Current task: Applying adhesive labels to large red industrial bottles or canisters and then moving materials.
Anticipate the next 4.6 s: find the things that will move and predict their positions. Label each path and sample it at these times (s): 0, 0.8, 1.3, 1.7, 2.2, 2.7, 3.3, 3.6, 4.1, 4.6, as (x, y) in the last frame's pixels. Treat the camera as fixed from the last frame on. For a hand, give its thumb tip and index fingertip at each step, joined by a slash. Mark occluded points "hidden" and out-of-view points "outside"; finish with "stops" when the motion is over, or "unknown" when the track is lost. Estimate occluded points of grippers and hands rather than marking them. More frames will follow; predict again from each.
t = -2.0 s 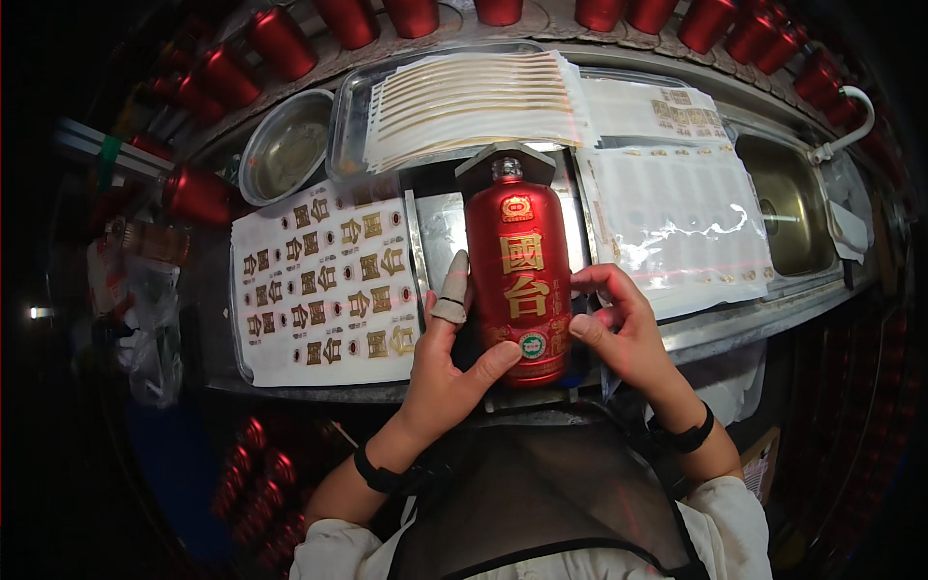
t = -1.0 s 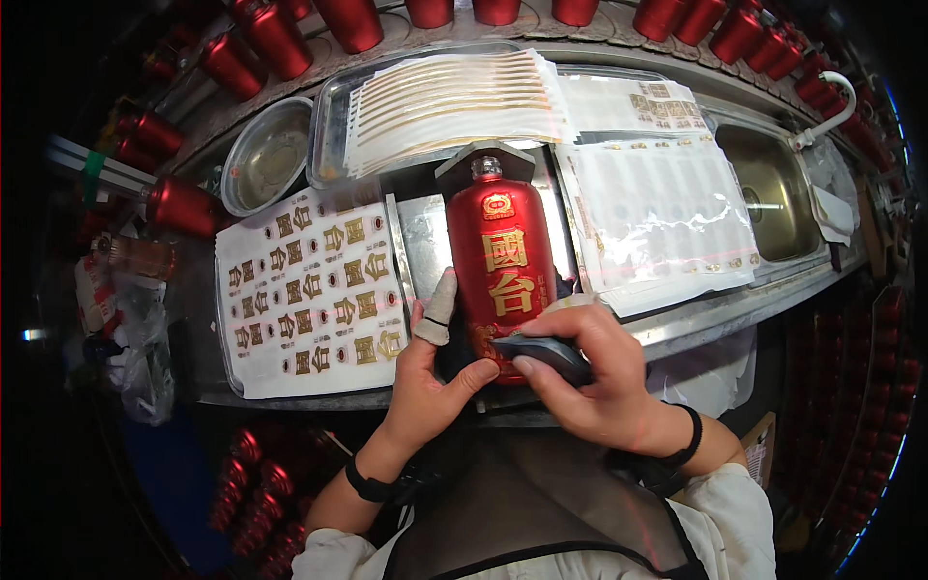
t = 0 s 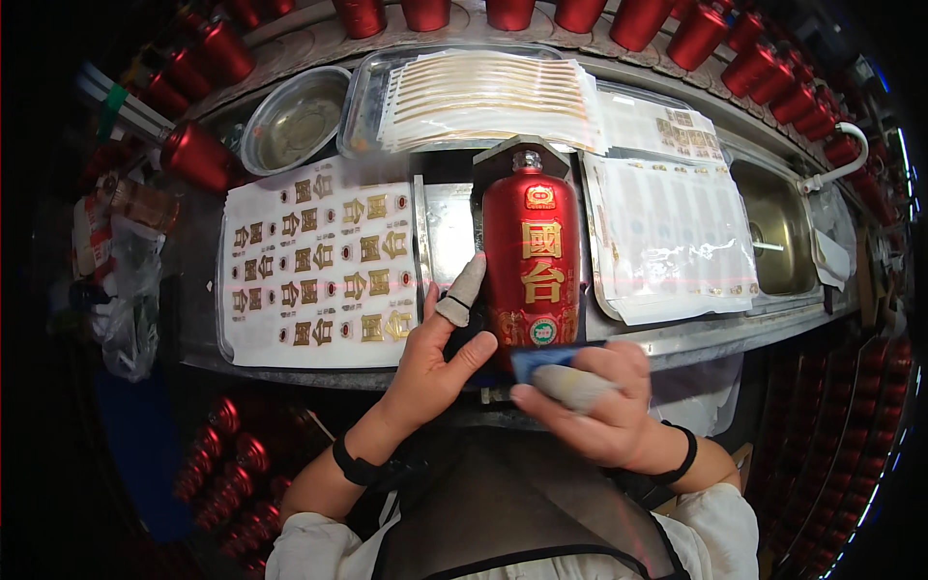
blue scraper: (545, 364) (575, 429) (619, 343) (540, 347) (495, 381) (566, 348) hidden hidden hidden hidden
left hand: (501, 344)/(480, 263) (537, 380)/(476, 253) (544, 321)/(489, 239) (513, 312)/(480, 247) (484, 309)/(481, 244) (535, 359)/(517, 261) (538, 380)/(478, 251) (525, 322)/(459, 236) (542, 344)/(475, 237) (549, 350)/(479, 234)
right hand: (544, 398)/(532, 394) (562, 406)/(541, 353) (607, 337)/(626, 311) (540, 381)/(539, 367) (517, 409)/(516, 389) (567, 378)/(576, 364) (581, 319)/(572, 318) (549, 317)/(570, 314) (549, 340)/(573, 314) (548, 337)/(572, 311)

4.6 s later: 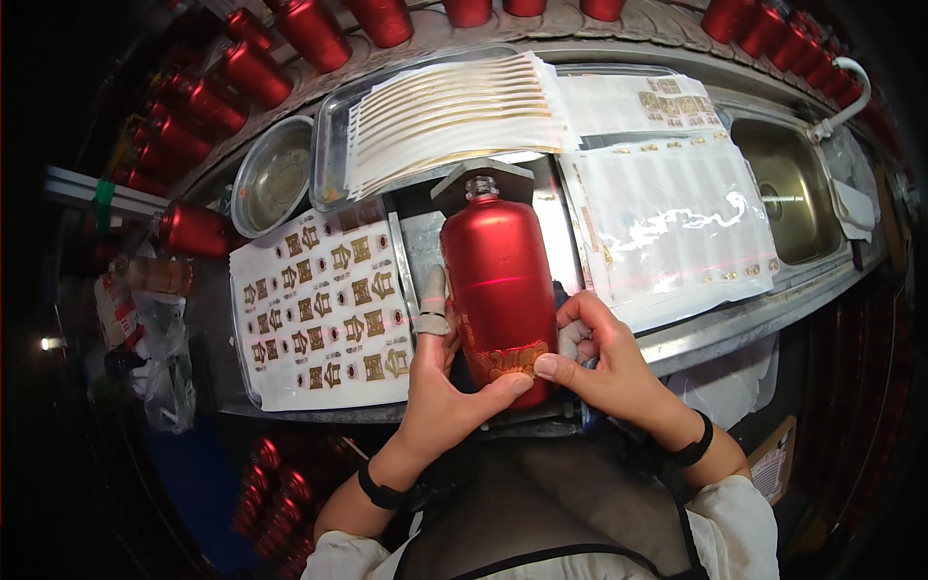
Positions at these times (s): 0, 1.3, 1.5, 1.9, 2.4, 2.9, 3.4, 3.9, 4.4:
blue scraper: hidden (624, 326) (595, 349) (548, 415) (517, 401) (555, 414) (585, 169) hidden hidden
thin gold strip label: hidden hidden hidden hidden hidden hidden (465, 164) (499, 154) (655, 304)
left hand: (529, 380)/(449, 269) (520, 394)/(475, 309) (515, 389)/(518, 343) (515, 388)/(494, 322) (516, 391)/(473, 313) (530, 391)/(521, 321) (450, 317)/(389, 230) (496, 149)/(490, 94) (582, 345)/(637, 291)
right hand: (531, 364)/(559, 330) (608, 322)/(625, 307) (587, 349)/(611, 331) (564, 436)/(547, 448) (528, 436)/(511, 433) (560, 424)/(555, 398) (549, 125)/(568, 138) (525, 171)/(536, 165) (673, 324)/(672, 276)

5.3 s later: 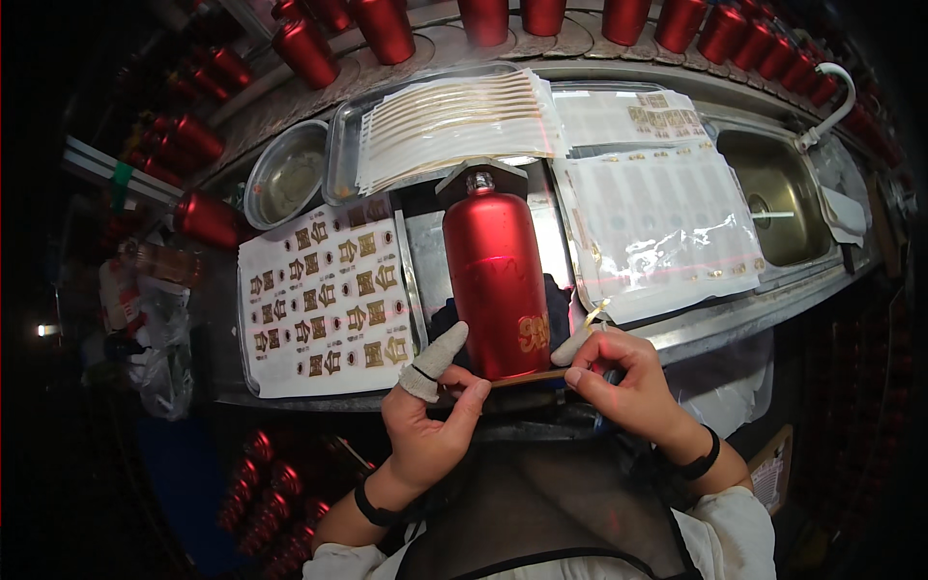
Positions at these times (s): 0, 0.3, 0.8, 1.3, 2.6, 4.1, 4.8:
left hand: (484, 389)/(461, 331) (467, 375)/(431, 315) (501, 377)/(455, 304) (522, 391)/(463, 309) (502, 412)/(511, 370) (510, 377)/(494, 324) (484, 401)/(487, 373)
right hand: (572, 376)/(582, 377) (575, 374)/(585, 377) (575, 368)/(582, 373) (538, 381)/(572, 365) (566, 357)/(573, 360) (559, 366)/(567, 362) (569, 373)/(579, 370)

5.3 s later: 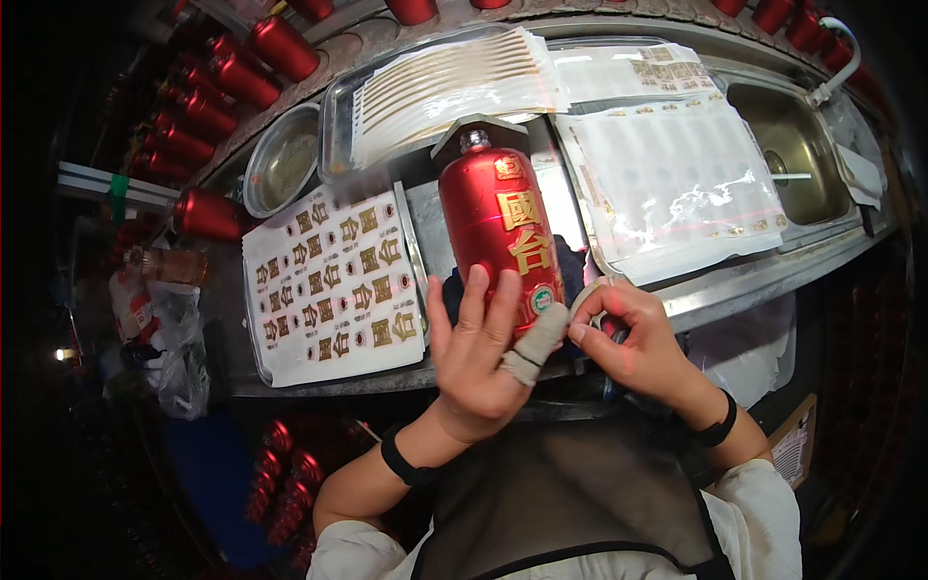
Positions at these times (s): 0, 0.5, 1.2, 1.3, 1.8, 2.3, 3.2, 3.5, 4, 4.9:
blue scraper: (615, 332) (618, 330) (616, 341) (619, 340) (607, 339) (612, 341) (595, 348) (589, 352) (593, 371) hidden
left hand: (534, 345)/(550, 311) (502, 371)/(503, 340) (503, 372)/(485, 328) (502, 374)/(496, 340) (530, 347)/(508, 292) (508, 365)/(522, 339) (499, 374)/(492, 339) (502, 371)/(518, 343) (519, 350)/(487, 298) (496, 379)/(492, 347)
right hand: (577, 332)/(587, 328) (581, 329)/(590, 325) (579, 339)/(589, 335) (583, 339)/(593, 335) (569, 334)/(577, 330) (572, 333)/(581, 329) (522, 355)/(566, 303) (537, 343)/(568, 309) (550, 352)/(565, 318) (524, 351)/(559, 305)

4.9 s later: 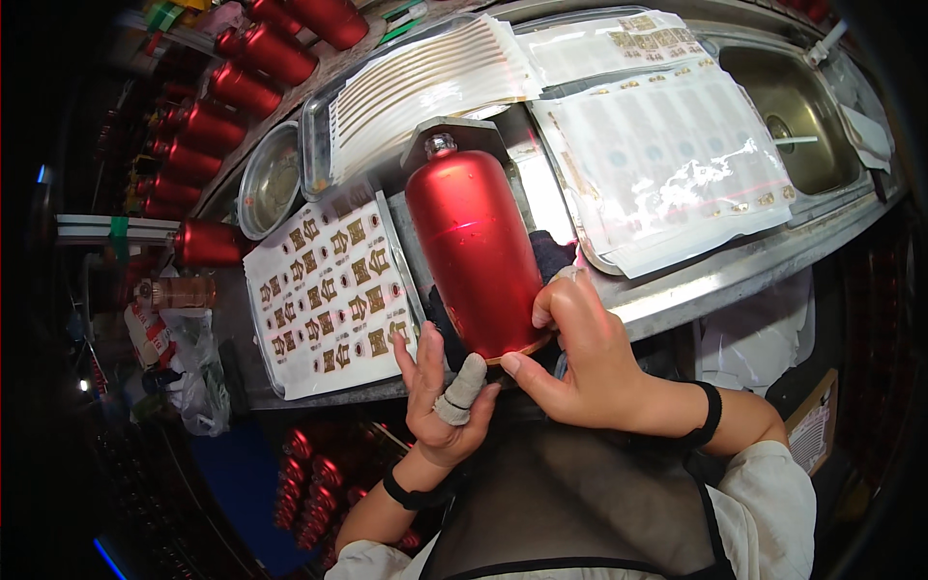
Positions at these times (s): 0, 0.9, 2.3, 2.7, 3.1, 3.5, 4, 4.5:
blue scraper: hidden (581, 350) (586, 363) (598, 356) (587, 364) (607, 358) (611, 376) (672, 316)
left hand: (491, 384)/(481, 354) (492, 380)/(492, 352) (497, 381)/(506, 357) (502, 378)/(520, 356) (496, 388)/(502, 359) (520, 378)/(540, 341) (280, 326)/(277, 322) (248, 363)/(230, 386)
right hand: (510, 358)/(542, 309) (528, 353)/(551, 313) (541, 350)/(555, 347) (553, 340)/(566, 336) (537, 351)/(557, 318) (564, 343)/(567, 320) (595, 362)/(576, 361) (648, 310)/(646, 286)

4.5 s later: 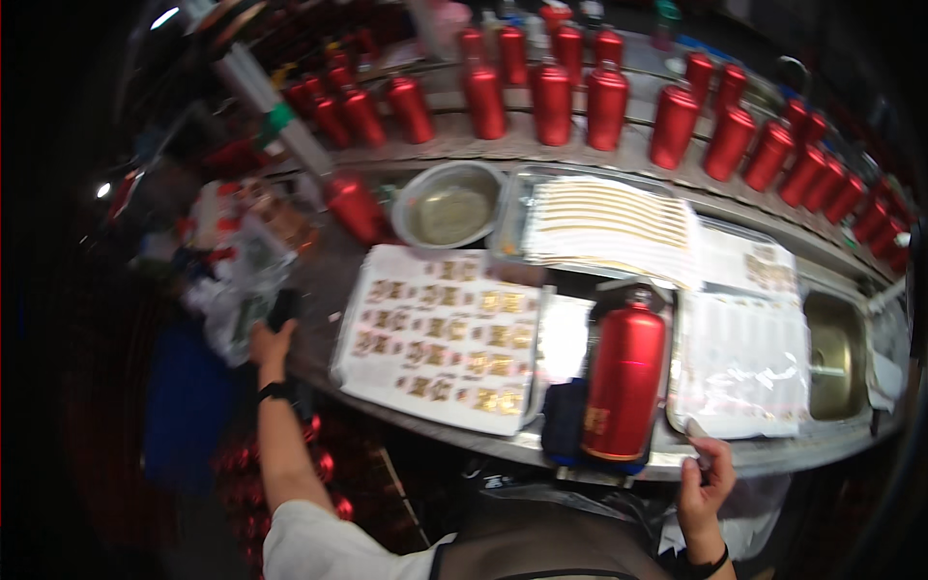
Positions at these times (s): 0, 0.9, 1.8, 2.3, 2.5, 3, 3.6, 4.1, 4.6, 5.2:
blue scraper: (703, 468) hidden (799, 276) (791, 309) (784, 331) hidden hidden hidden hidden hidden
square gold seal decal: hidden hidden hidden hidden (766, 270) (732, 314) (650, 396) (633, 383) (632, 366) (630, 370)
left hand: (294, 322)/(259, 326) (617, 465)/(640, 389) (626, 460)/(633, 420) (630, 464)/(633, 387) (610, 461)/(597, 368) (612, 470)/(589, 368) (626, 432)/(593, 332) (631, 397)/(602, 324) (622, 379)/(594, 324) (624, 385)/(597, 318)
right hand: (689, 459)/(695, 443) (692, 445)/(694, 428) (788, 246)/(793, 246) (803, 244)/(811, 243) (780, 284)/(788, 283) (702, 441)/(716, 429) (679, 369)/(687, 358) (647, 386)/(675, 349) (634, 383)/(668, 346) (636, 386)/(670, 345)

